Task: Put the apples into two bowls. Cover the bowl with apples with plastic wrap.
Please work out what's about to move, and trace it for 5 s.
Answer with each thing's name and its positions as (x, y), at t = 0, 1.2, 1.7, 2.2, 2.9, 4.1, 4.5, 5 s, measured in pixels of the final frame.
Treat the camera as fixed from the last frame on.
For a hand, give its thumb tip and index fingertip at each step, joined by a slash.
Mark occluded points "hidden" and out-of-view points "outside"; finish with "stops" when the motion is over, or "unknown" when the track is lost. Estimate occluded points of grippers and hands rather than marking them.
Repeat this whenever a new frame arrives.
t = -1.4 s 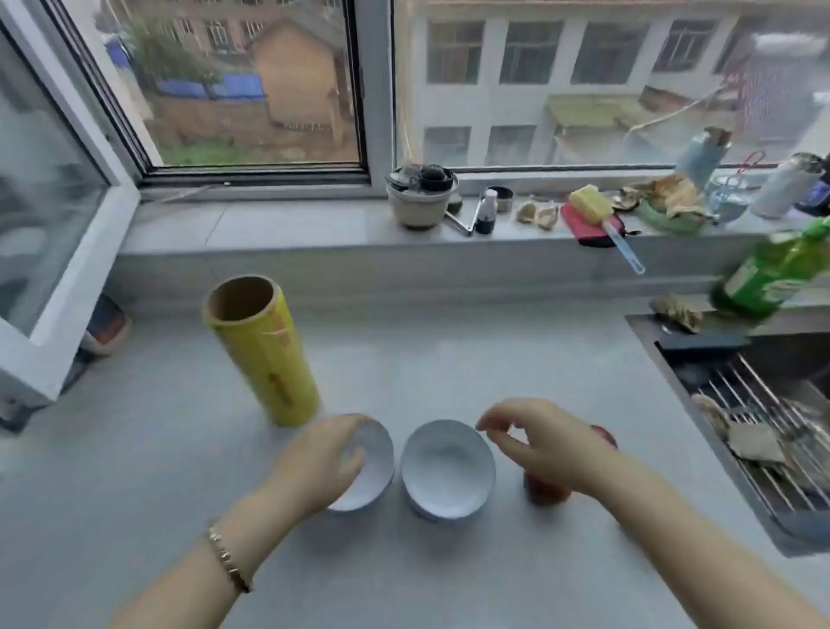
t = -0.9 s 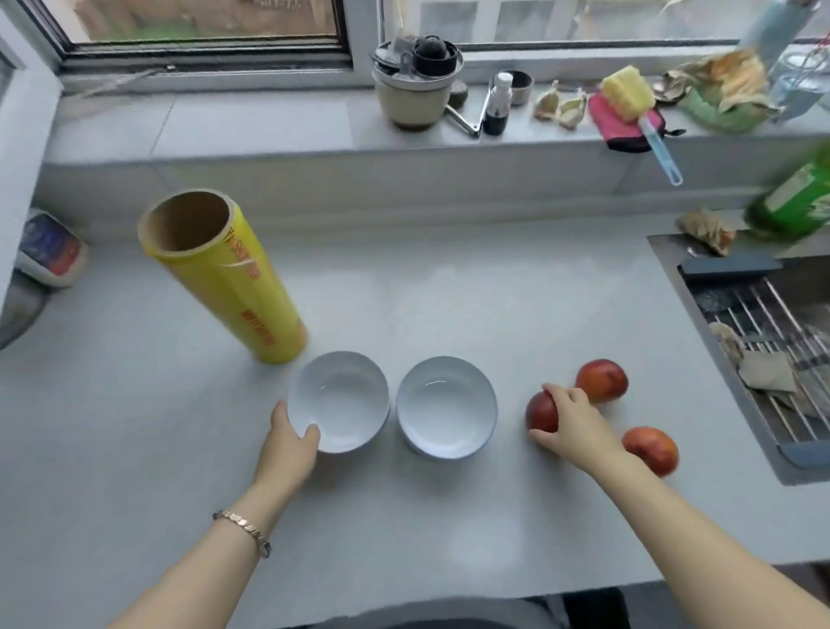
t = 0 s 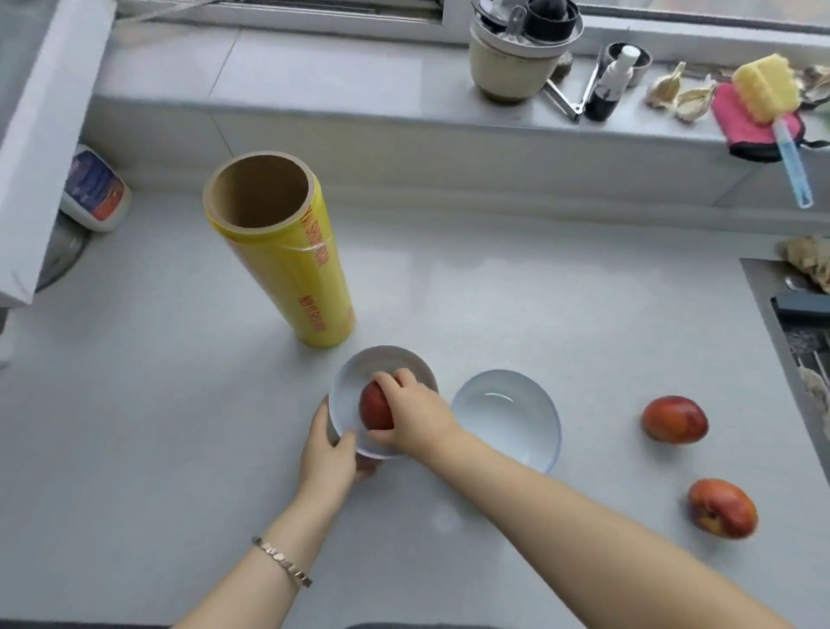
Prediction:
red apple: (674, 420) (490, 426) (477, 432) (477, 432) hidden (480, 435) (482, 444) (482, 444)
red apple: (722, 508) (722, 508) (722, 508) (684, 484) (563, 462) (520, 437) (526, 440) (533, 458)
white bowl: (507, 421) (501, 427) (502, 427) (503, 429) (524, 455) stops
left hand: (352, 435)/(347, 387) (469, 446)/(457, 402) (461, 453)/(454, 397) (466, 458)/(454, 398) (550, 454)/(540, 436) (479, 449)/(487, 405) (466, 438)/(472, 391) (329, 259)/(249, 206)
right hand: (370, 430)/(375, 376) (486, 453)/(482, 393) (588, 459)/(580, 430) (672, 494)/(665, 455) (517, 492)/(529, 409) (506, 455)/(491, 407) (519, 451)/(503, 396) (426, 384)/(416, 357)

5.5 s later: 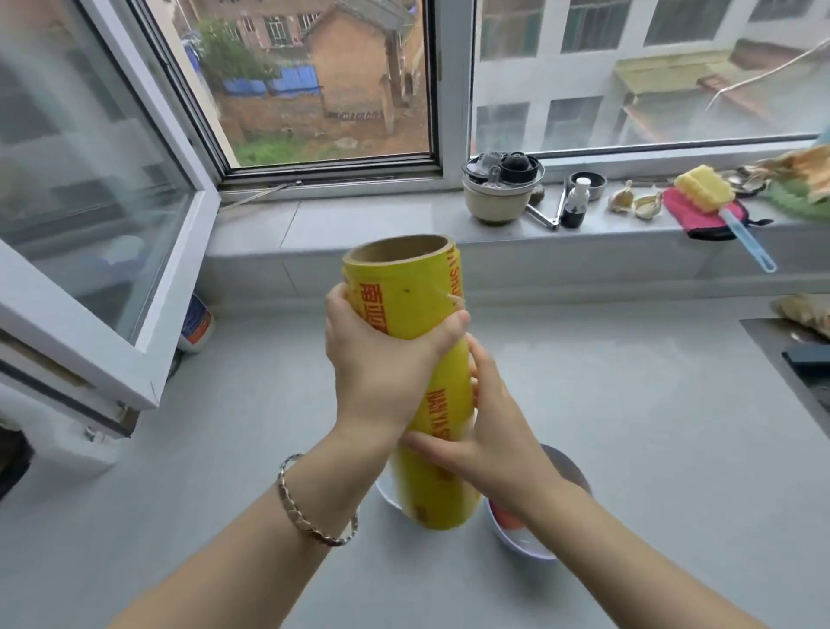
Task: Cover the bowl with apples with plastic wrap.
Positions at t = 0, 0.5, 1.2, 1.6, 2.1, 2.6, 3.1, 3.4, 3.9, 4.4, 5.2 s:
red apple: (420, 468) (420, 468) (397, 400) stops
white bowl: (389, 485) (389, 485) (396, 394) stops
yellow plastic wrap roll: (418, 379) (579, 511) (574, 506) (534, 517) (485, 556) (480, 589) (473, 602) (472, 606) (466, 605) (464, 492) (471, 446)
left hand: (467, 317)/(375, 280) (434, 528)/(372, 509) (377, 429)/(357, 402) (520, 483)/(514, 473) (502, 532)/(469, 482) (505, 571)/(470, 507) (505, 568)/(469, 530) (503, 573)/(469, 536) (493, 559)/(461, 538) (483, 453)/(443, 446) (472, 397)/(461, 412)
right hand: (394, 440)/(449, 331) (547, 534)/(589, 431) (540, 527)/(584, 433) (500, 521)/(541, 439) (527, 451)/(528, 439) (547, 486)/(571, 478) (528, 479)/(534, 496) (517, 534)/(533, 556) (507, 560)/(521, 604) (489, 510)/(525, 529) (510, 482)/(528, 499)

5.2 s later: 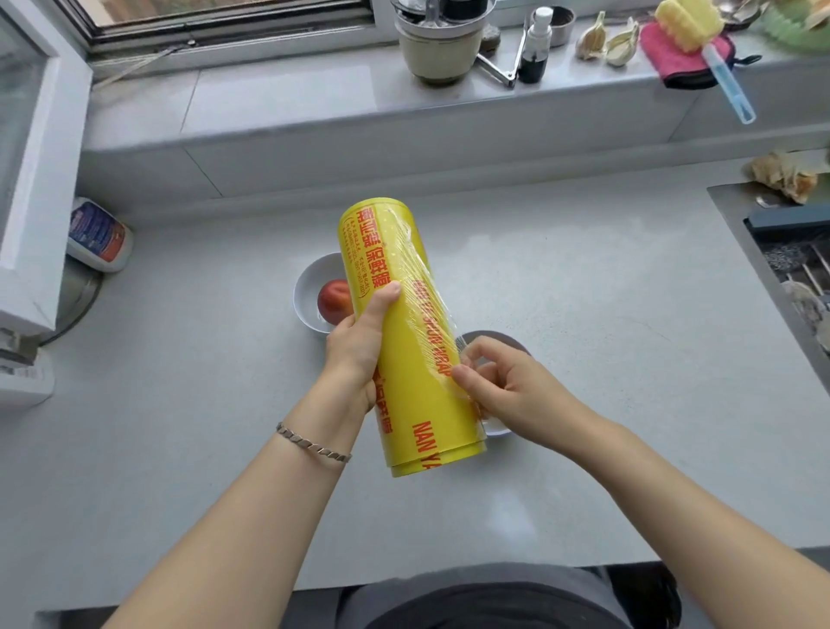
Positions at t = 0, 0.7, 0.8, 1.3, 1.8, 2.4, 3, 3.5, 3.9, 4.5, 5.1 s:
yellow plastic wrap roll: (409, 337) (388, 323) (388, 326) (422, 363) (471, 377) (425, 351) (435, 385) (438, 374) (409, 386) (395, 388) (392, 386)
clear plastic wrap sheet: hidden (449, 353) (453, 355) (471, 364) (519, 344) (514, 341) (496, 368) (527, 351) (502, 386) (480, 393) (473, 389)
left hand: (405, 285)/(400, 304) (396, 281)/(374, 283) (410, 288)/(374, 280) (455, 334)/(404, 307) (486, 341)/(452, 326) (475, 337)/(381, 280) (427, 350)/(403, 317) (456, 348)/(413, 322) (450, 362)/(374, 316) (432, 367)/(361, 323) (431, 366)/(354, 320)
right hand: (444, 368)/(464, 383) (463, 387)/(487, 417) (459, 404)/(495, 429) (450, 327)/(457, 349) (511, 324)/(514, 344) (561, 318)/(560, 335) (501, 323)/(503, 345) (571, 310)/(570, 327) (576, 348)/(576, 363) (548, 361)/(549, 393) (521, 375)/(516, 398)

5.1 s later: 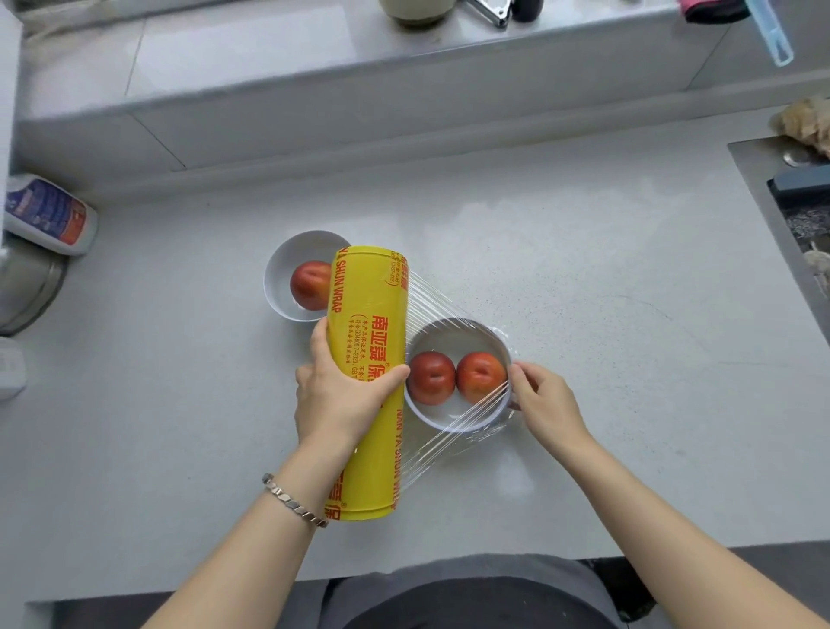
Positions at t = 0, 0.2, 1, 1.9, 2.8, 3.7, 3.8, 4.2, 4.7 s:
red apple: (431, 377) (431, 377) (431, 377) (462, 403) (442, 403) stops
red apple: (481, 376) (481, 376) (481, 376) (519, 396) (488, 390) stops
white bowl: (456, 375) (463, 380) (475, 391) (496, 394) (470, 393) stops
yellow plastic wrap roll: (366, 383) (371, 388) (379, 420) (346, 432) (355, 429) (340, 428) (336, 429) (339, 437) (361, 438)
clear plastic wrap sheet: (458, 379) (464, 381) (472, 394) (474, 393) (472, 401) (449, 404) (449, 404) (448, 411) (455, 409)
left hand: (407, 361)/(324, 310) (415, 369)/(327, 316) (396, 384)/(356, 384) (377, 386)/(299, 358) (396, 336)/(388, 349) (372, 322)/(379, 341) (366, 319)/(370, 333) (370, 347)/(319, 313) (374, 360)/(326, 349)
right hand: (509, 365)/(503, 389) (517, 375)/(520, 400) (528, 373)/(530, 397) (547, 382)/(542, 377) (402, 316)/(415, 330) (402, 315)/(403, 332) (402, 308)/(395, 317) (375, 356)/(386, 355) (376, 356)/(395, 369)

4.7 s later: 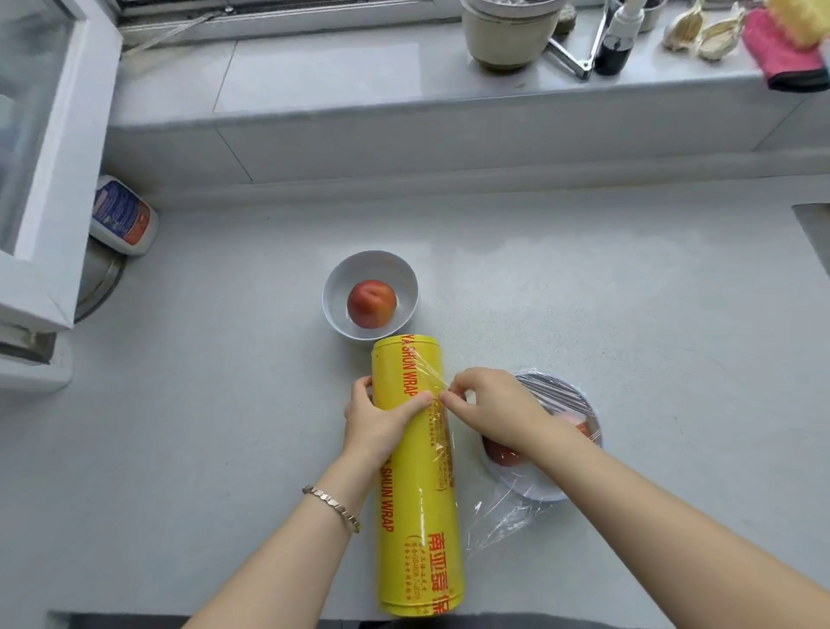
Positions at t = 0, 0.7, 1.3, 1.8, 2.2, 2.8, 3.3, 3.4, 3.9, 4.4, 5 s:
yellow plastic wrap roll: (416, 473) (411, 474) (411, 472) (411, 471) (411, 470) (409, 470) (410, 470) (410, 469) (409, 468) (410, 469) (412, 456)
left hand: (438, 393)/(382, 375) (425, 378)/(378, 375) (422, 379)/(375, 373) (424, 379)/(372, 372) (427, 379)/(375, 373) (421, 379)/(375, 375) (423, 380)/(377, 374) (424, 380)/(376, 374) (422, 379)/(376, 373) (442, 413)/(363, 371) (441, 443)/(377, 413)
right hand: (438, 390)/(456, 405) (446, 380)/(451, 395) (466, 406)/(441, 423) (437, 426)/(453, 437) (463, 423)/(436, 420) (425, 462)/(449, 468) (459, 465)/(457, 452) (466, 468)/(449, 474) (437, 505)/(453, 517) (476, 501)/(465, 498) (442, 508)/(459, 531)

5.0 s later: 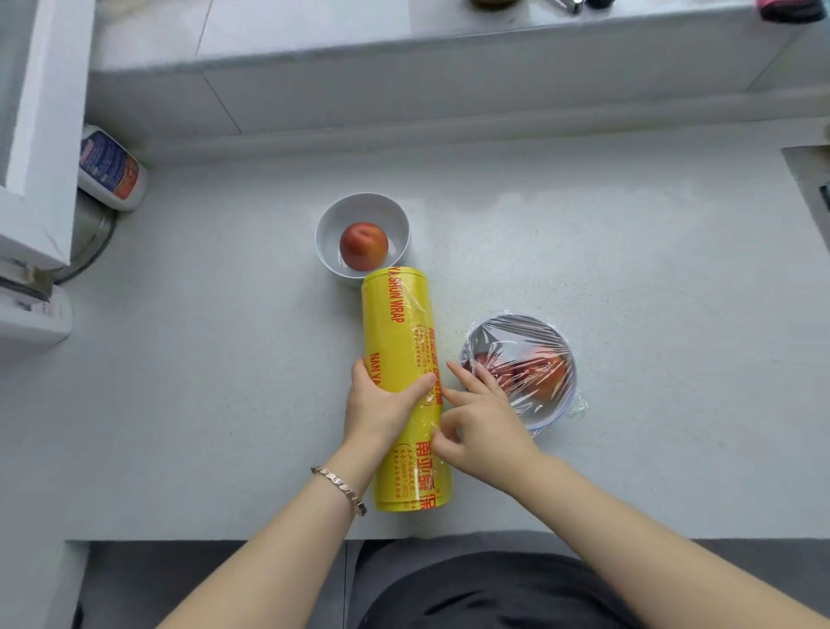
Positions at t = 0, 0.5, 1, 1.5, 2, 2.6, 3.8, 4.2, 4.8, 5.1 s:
red apple: (489, 371) (489, 371) (489, 371) (489, 371) (489, 371) (489, 371) (483, 377) (482, 378) (481, 390) (482, 395)
red apple: (543, 374) (543, 374) (543, 374) (543, 374) (543, 374) (543, 374) (534, 389) (532, 388) (508, 438) (471, 452)
white bowl: (519, 372) (519, 372) (519, 372) (519, 372) (519, 372) (519, 372) (511, 380) (510, 379) (500, 414) (481, 428)
yellow plastic wrap roll: (406, 389) (403, 394) (350, 329) (346, 330) (330, 360) (372, 340) (260, 239) (257, 253) (250, 247) (250, 247)
clear plastic wrap sheet: (517, 377) (518, 377) (511, 379) (511, 381) (511, 378) (511, 378) (502, 385) (499, 386) (496, 411) (485, 421)
left hand: (433, 374)/(372, 352) (428, 376)/(375, 356) (395, 321)/(317, 296) (398, 325)/(306, 299) (361, 335)/(296, 317) (378, 291)/(345, 299) (330, 266)/(228, 254) (331, 279)/(227, 273) (444, 386)/(442, 389) (452, 362)/(449, 364)
right hand: (434, 430)/(451, 452) (467, 427)/(466, 427) (408, 437)/(425, 423) (421, 428)/(450, 443) (436, 410)/(454, 384) (374, 396)/(420, 303) (533, 336)/(522, 333) (525, 345)/(517, 320) (540, 376)/(549, 363) (493, 377)/(490, 356)

